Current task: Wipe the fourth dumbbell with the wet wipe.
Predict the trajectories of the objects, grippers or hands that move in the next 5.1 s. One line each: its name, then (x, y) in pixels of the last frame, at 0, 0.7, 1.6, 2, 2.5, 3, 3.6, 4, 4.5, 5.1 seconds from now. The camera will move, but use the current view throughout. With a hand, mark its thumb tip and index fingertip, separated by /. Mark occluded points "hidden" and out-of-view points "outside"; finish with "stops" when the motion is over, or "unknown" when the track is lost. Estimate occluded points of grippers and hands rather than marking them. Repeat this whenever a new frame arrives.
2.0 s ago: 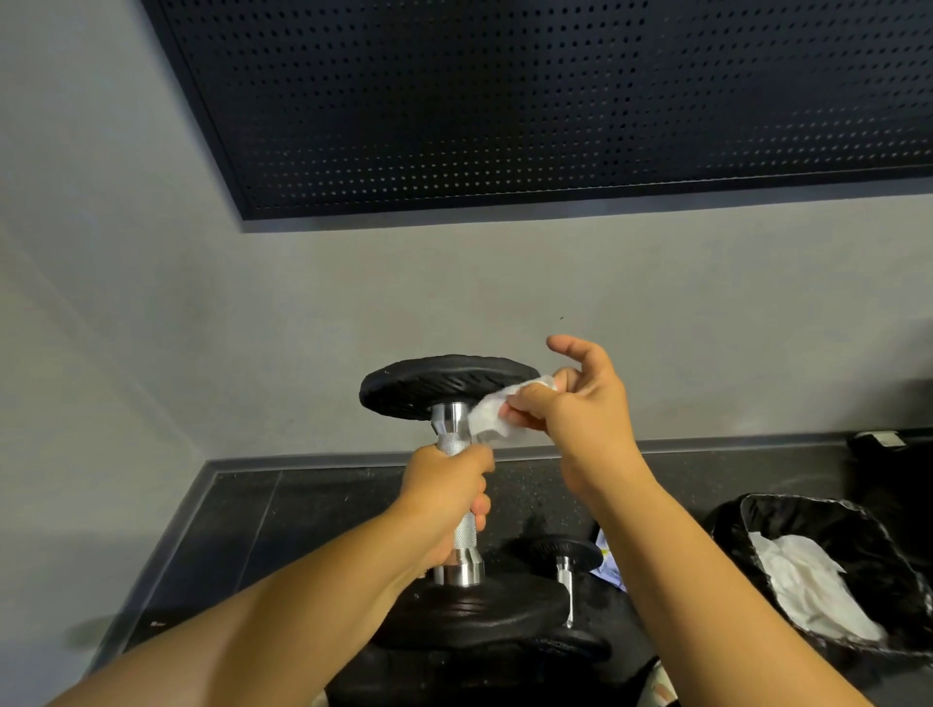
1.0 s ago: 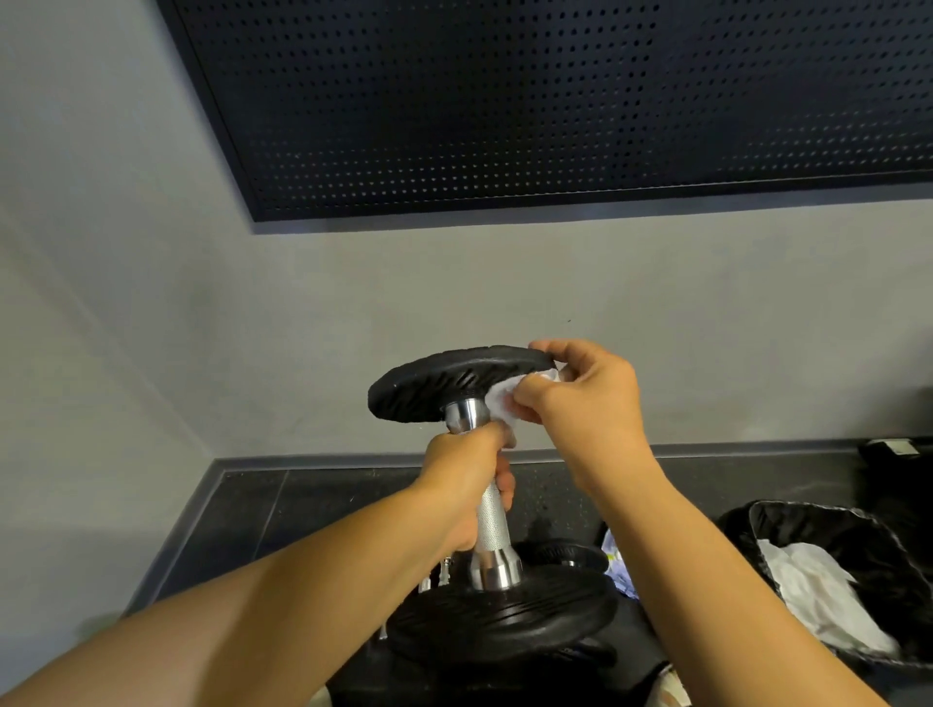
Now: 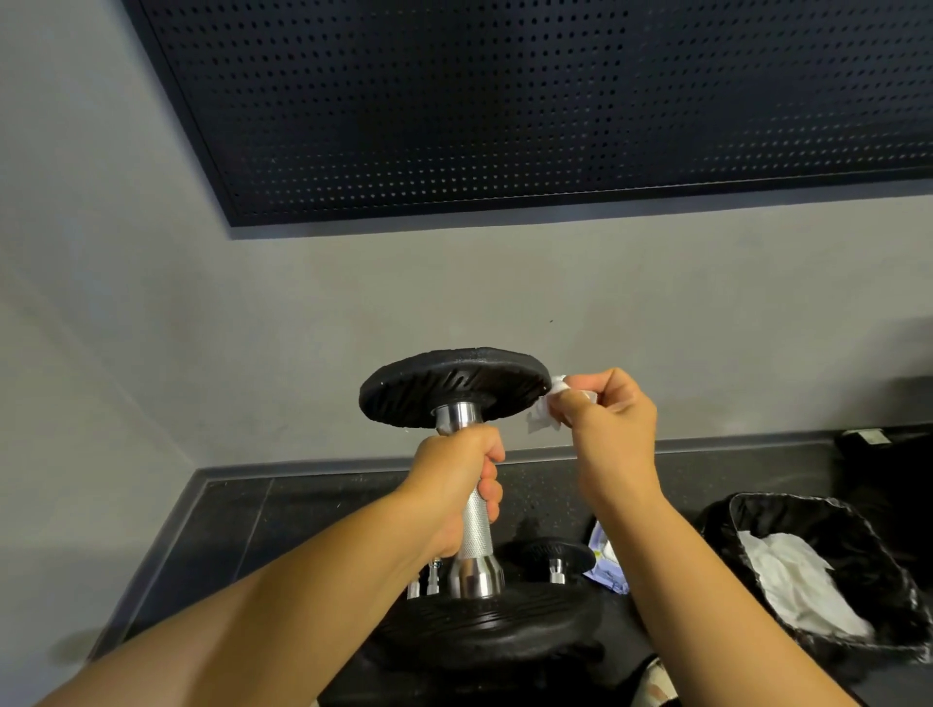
black dumbbell with chrome handle: (469, 503) (472, 532) (453, 507) (451, 522) (462, 512) (462, 507) (461, 523) (461, 529) (441, 531) (442, 549)
white wet wipe: (553, 404) (560, 405) (529, 402) (530, 413) (538, 410) (536, 383) (510, 428) (512, 443) (522, 403) (530, 430)
left hand: (506, 462)/(493, 458) (510, 490)/(495, 482) (489, 465)/(480, 462) (488, 479)/(476, 476) (498, 462)/(483, 468) (497, 461)/(490, 455) (495, 479)/(488, 477) (499, 485)/(487, 484) (471, 493)/(467, 485) (478, 509)/(468, 499)
right hand: (555, 391)/(567, 398) (560, 405)/(560, 416) (490, 408)/(498, 406) (489, 427)/(489, 426) (501, 425)/(502, 424) (493, 396)/(514, 373) (486, 451)/(485, 436) (497, 463)/(497, 454) (513, 407)/(505, 401) (542, 446)/(522, 431)

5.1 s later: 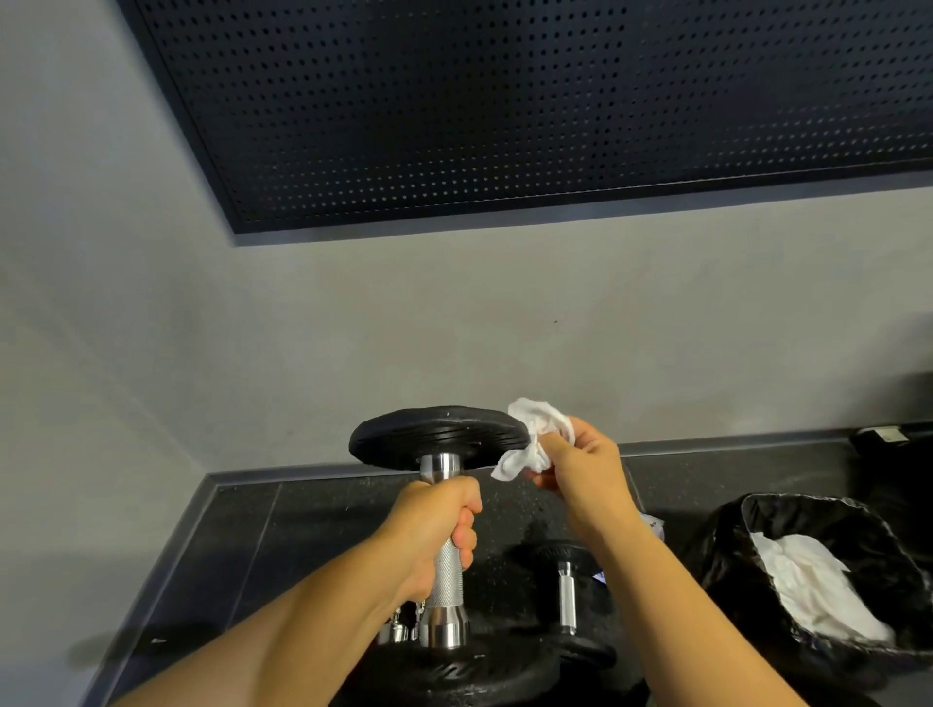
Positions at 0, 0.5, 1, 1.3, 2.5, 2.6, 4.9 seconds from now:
black dumbbell with chrome handle: (445, 554) (411, 527) (387, 525) (391, 511) (403, 511) (404, 511) hidden
white wet wipe: (532, 433) (502, 434) (444, 438) (446, 403) (502, 413) (493, 398) (339, 471)
left hand: (481, 513)/(470, 503) (448, 490)/(448, 480) (440, 515)/(443, 515) (439, 492)/(439, 484) unknown
right hand: (545, 448)/(525, 434) (502, 431)/(495, 449) (437, 431)/(443, 445) (440, 387)/(452, 403) (489, 400)/(486, 410) (481, 404)/(478, 405) (349, 463)/(324, 475)

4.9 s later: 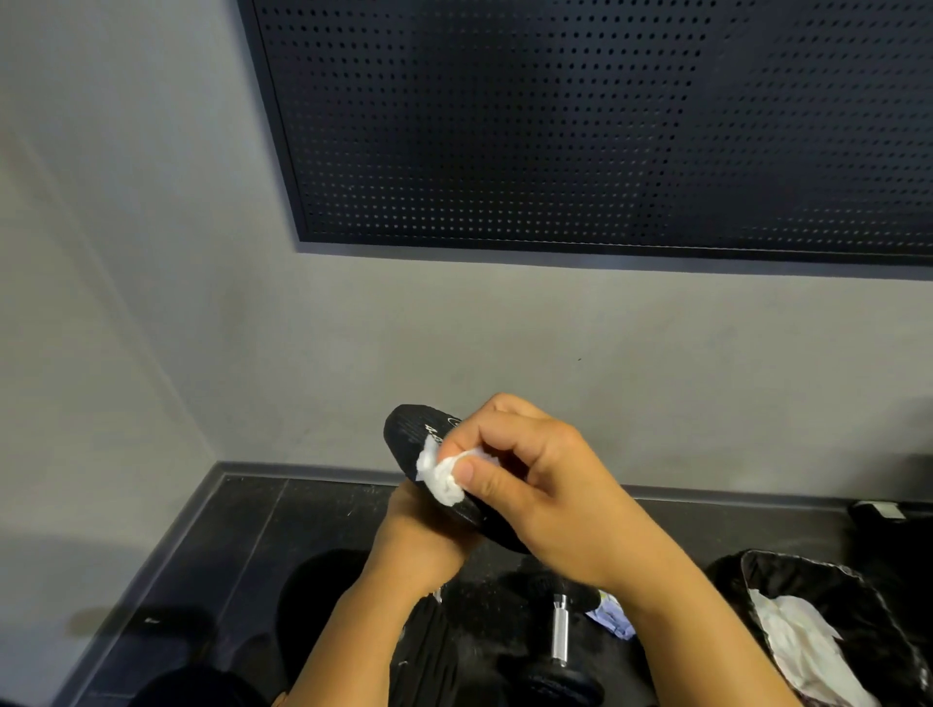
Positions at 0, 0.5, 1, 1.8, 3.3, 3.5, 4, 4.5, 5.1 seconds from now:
black dumbbell with chrome handle: hidden (446, 526) (444, 522) (436, 502) (444, 523) (448, 517) (460, 529) (474, 569) (480, 593)
white wet wipe: (443, 471) (430, 423) (484, 402) (539, 449) (539, 480) (557, 504) (511, 545) (491, 602) (491, 628)
right hand: (450, 465)/(432, 472) (441, 413)/(423, 419) (492, 399)/(483, 408) (550, 451)/(554, 470) (517, 447)/(526, 475) (528, 474)/(535, 506) (510, 503)/(500, 520) (468, 568)/(462, 568) (472, 584)/(475, 593)

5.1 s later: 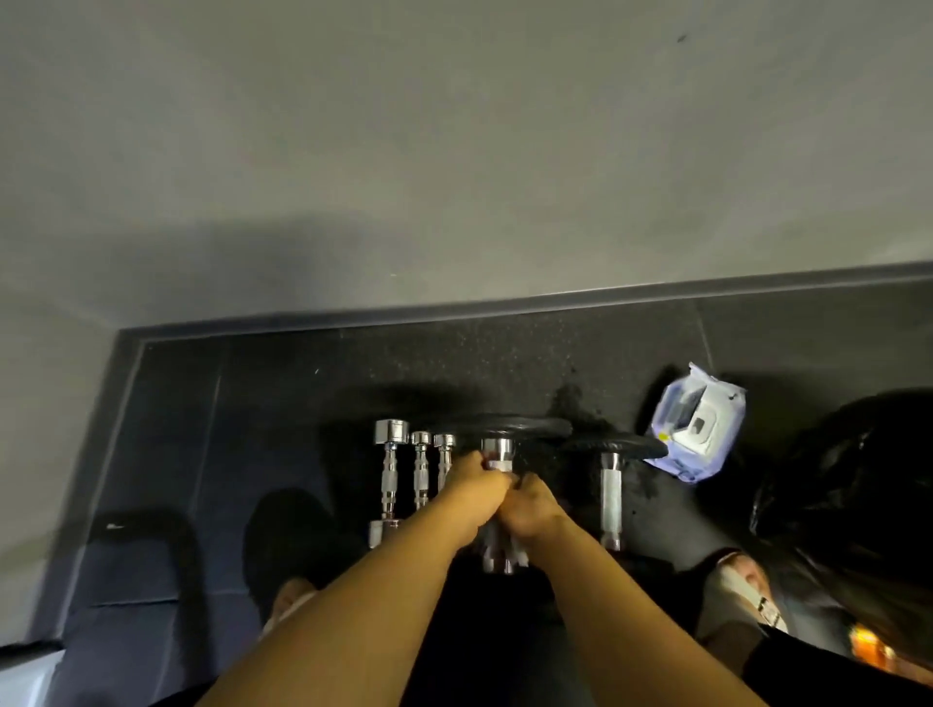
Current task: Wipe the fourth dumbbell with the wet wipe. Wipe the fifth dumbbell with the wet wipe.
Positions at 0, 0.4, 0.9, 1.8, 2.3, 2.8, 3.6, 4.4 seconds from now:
black dumbbell with chrome handle: (611, 500) (611, 500) (611, 500) (611, 500) (611, 500) (610, 507) (596, 482) (303, 552)
white wet wipe: (520, 562) (520, 528) (517, 524) (514, 517) (620, 487) (655, 489) (699, 473) (288, 485)
left hand: (511, 472)/(508, 462) (509, 464)/(506, 458) (514, 464)/(505, 457) (510, 464)/(504, 459) (595, 480)/(592, 486) (612, 462)/(613, 498) (586, 423)/(625, 458) (275, 491)/(343, 496)
right hand: (484, 493)/(492, 495) (497, 480)/(502, 485) (500, 478)/(506, 476) (501, 477)/(510, 475) (602, 490)/(606, 489) (647, 483)/(648, 477) (705, 461)/(669, 451) (315, 480)/(285, 513)

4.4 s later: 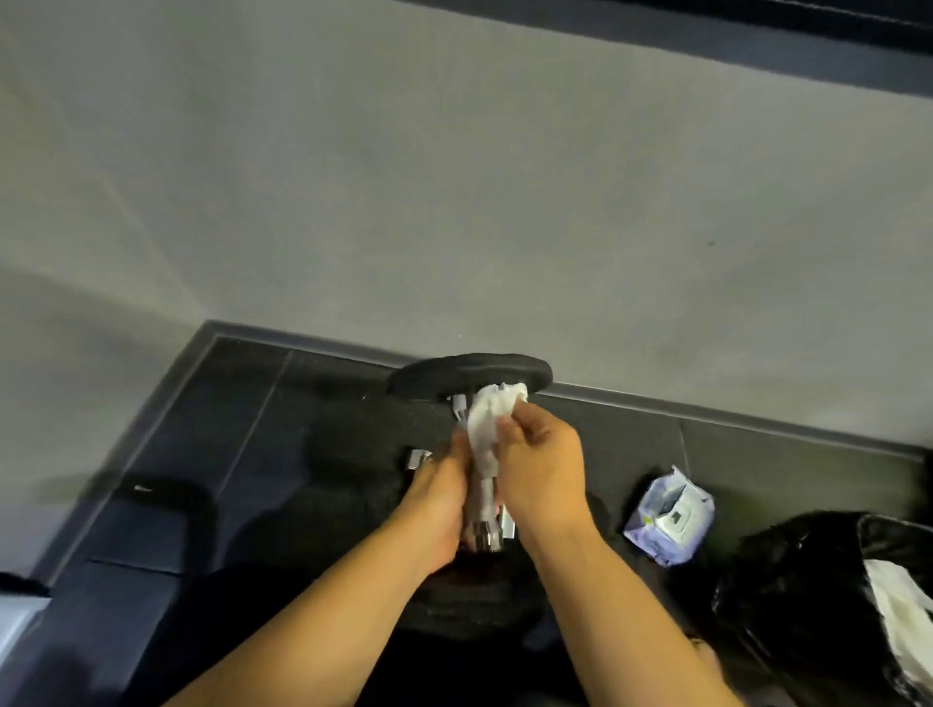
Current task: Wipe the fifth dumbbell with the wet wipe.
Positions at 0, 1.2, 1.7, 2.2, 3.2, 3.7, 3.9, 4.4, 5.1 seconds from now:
black dumbbell with chrome handle: (475, 469) (497, 444) (484, 447) (500, 448) (468, 430) (467, 430) (471, 428) (476, 439) (481, 427)
white wet wipe: (490, 420) (488, 392) (505, 393) (519, 395) (512, 481) (505, 484) (497, 471) (501, 465) (526, 474)
left hand: (464, 428)/(502, 443) (508, 394)/(517, 413) (475, 400)/(494, 416) (503, 388)/(519, 426) (497, 363)/(485, 405) (494, 367)/(492, 393) (475, 383)/(487, 393) (503, 400)/(480, 399) (494, 380)/(497, 379)
right hand: (505, 421)/(486, 435) (535, 385)/(495, 380) (475, 391)/(478, 375) (504, 392)/(495, 405) (503, 494)/(485, 493) (500, 491)/(488, 496) (500, 488)/(495, 501) (496, 466)/(509, 492) (493, 465)/(494, 477)

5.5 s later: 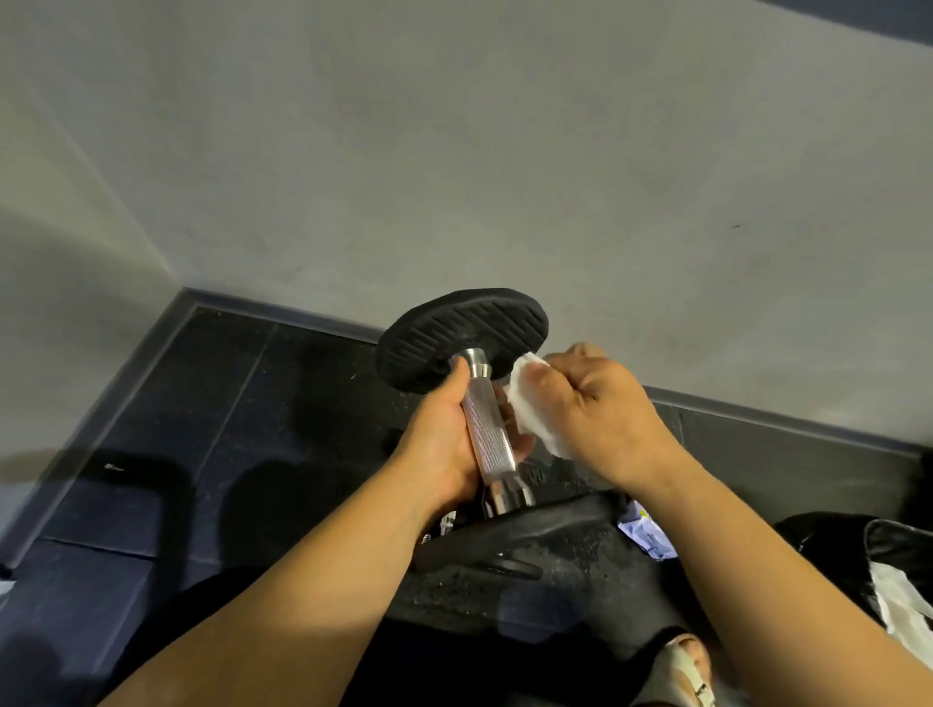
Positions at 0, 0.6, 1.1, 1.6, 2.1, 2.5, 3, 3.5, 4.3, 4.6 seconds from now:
black dumbbell with chrome handle: (488, 431) (481, 434) (491, 446) (497, 438) (517, 435) (497, 434) (500, 443) (504, 446) (501, 440) (516, 441)
white wet wipe: (532, 401) (500, 502) (497, 435) (604, 392) (570, 319) (567, 369) (491, 416) (496, 399) (619, 425) (588, 405)
left hand: (467, 355)/(518, 379) (437, 347)/(510, 391) (447, 350)/(520, 383) (453, 347)/(531, 396) (475, 348)/(551, 395) (460, 343)/(523, 393) (451, 336)/(546, 386) (459, 339)/(544, 381) (466, 333)/(537, 399) (469, 339)/(551, 407)
right hand: (521, 358)/(541, 417) (499, 497)/(472, 492) (497, 426)/(470, 421) (564, 354)/(576, 344) (501, 316)/(569, 320) (535, 303)/(562, 304) (506, 442)/(476, 419) (512, 390)/(488, 382) (607, 376)/(597, 394) (543, 351)/(545, 342)

